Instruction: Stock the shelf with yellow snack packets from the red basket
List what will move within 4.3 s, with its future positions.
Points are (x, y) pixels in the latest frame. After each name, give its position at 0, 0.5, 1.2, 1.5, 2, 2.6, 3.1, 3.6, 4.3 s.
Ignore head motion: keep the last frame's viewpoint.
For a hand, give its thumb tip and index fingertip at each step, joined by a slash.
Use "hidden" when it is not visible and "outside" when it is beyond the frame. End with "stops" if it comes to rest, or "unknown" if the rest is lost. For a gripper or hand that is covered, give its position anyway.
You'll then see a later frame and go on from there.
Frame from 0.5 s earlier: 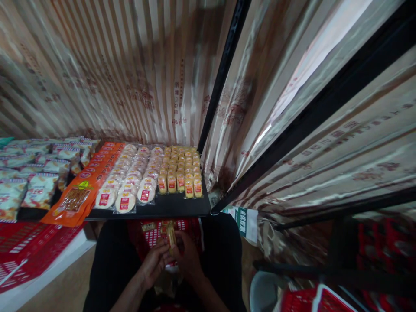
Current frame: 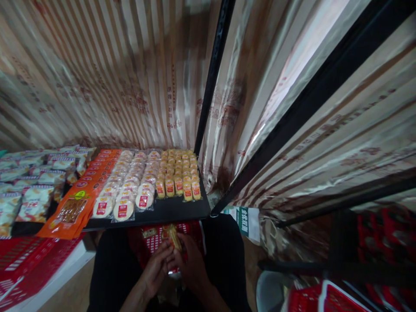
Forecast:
yellow snack packet with red label: (174, 237) (175, 233) (176, 225) (177, 215) (179, 198) (178, 193) (179, 191) (180, 188) (180, 188)
left hand: (175, 248)/(173, 240) (177, 242)/(174, 238) (180, 230)/(175, 231) (179, 221)/(175, 220) (178, 203)/(176, 202) (177, 198)/(175, 197) (176, 195)/(175, 196) (177, 196)/(176, 195) (180, 196)/(177, 191)
right hand: (178, 251)/(176, 236) (184, 243)/(181, 237) (185, 232)/(180, 227) (187, 225)/(182, 218) (186, 216)/(182, 203) (184, 213)/(180, 202) (192, 207)/(188, 198) (194, 194)/(201, 183) (191, 193)/(199, 183)

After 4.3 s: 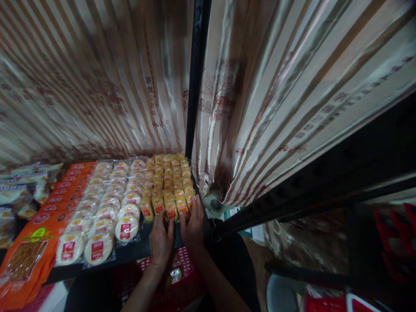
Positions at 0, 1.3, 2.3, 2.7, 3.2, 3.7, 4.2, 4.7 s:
left hand: (171, 217)/(167, 210) (171, 217)/(166, 208) (169, 219)/(166, 209) (172, 214)/(165, 198) stops
right hand: (184, 211)/(193, 197) (183, 211)/(191, 196) (187, 209)/(197, 196) (186, 203)/(197, 192) (184, 201)/(196, 191) stops

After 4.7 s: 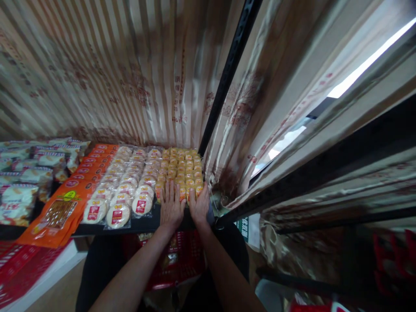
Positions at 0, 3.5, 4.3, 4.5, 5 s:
yellow snack packet with red label: hidden (157, 242) (159, 250) (159, 250) (162, 253)
left hand: (183, 200)/(178, 185) (161, 252)/(163, 255) (170, 268)/(169, 263) (167, 270)/(167, 261) (162, 261)/(160, 255)
right hand: (194, 190)/(206, 183) (160, 249)/(161, 251) (164, 245)/(161, 250) (162, 247)/(161, 252) (157, 248)/(158, 238)

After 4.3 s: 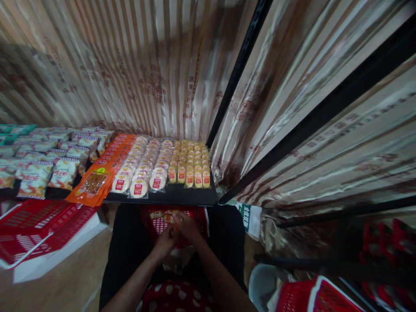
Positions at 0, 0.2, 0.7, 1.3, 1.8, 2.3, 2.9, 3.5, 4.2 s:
yellow snack packet with red label: (171, 218) (172, 218) (175, 218) (174, 213) (176, 214) (176, 210) (177, 196) (178, 189) (181, 185)
left hand: (180, 233)/(179, 231) (178, 234)/(177, 229) (175, 225)/(173, 221) (174, 220)/(172, 216) (173, 221)/(172, 208) (171, 214)/(169, 197) (174, 205)/(176, 198) (176, 195)/(177, 188) (177, 188)/(178, 181)
right hand: (175, 215)/(173, 219) (174, 215)/(173, 220) (172, 213)/(171, 208) (174, 213)/(173, 212) (181, 207)/(179, 209) (182, 210)/(180, 206) (182, 201)/(183, 196) (185, 195)/(184, 188) (185, 191)/(186, 181)

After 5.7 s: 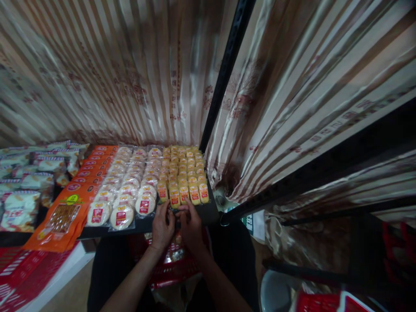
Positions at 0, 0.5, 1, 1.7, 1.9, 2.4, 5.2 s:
left hand: (170, 211)/(170, 201) (177, 202)/(174, 189) (184, 199)/(182, 185) (177, 208)/(177, 192) (169, 217)/(174, 201) (169, 219)/(174, 203) (177, 259)/(179, 260)
right hand: (184, 212)/(183, 198) (195, 200)/(201, 186) (189, 194)/(199, 181) (190, 196)/(200, 183) (189, 198)/(198, 184) (190, 200)/(198, 186) unknown

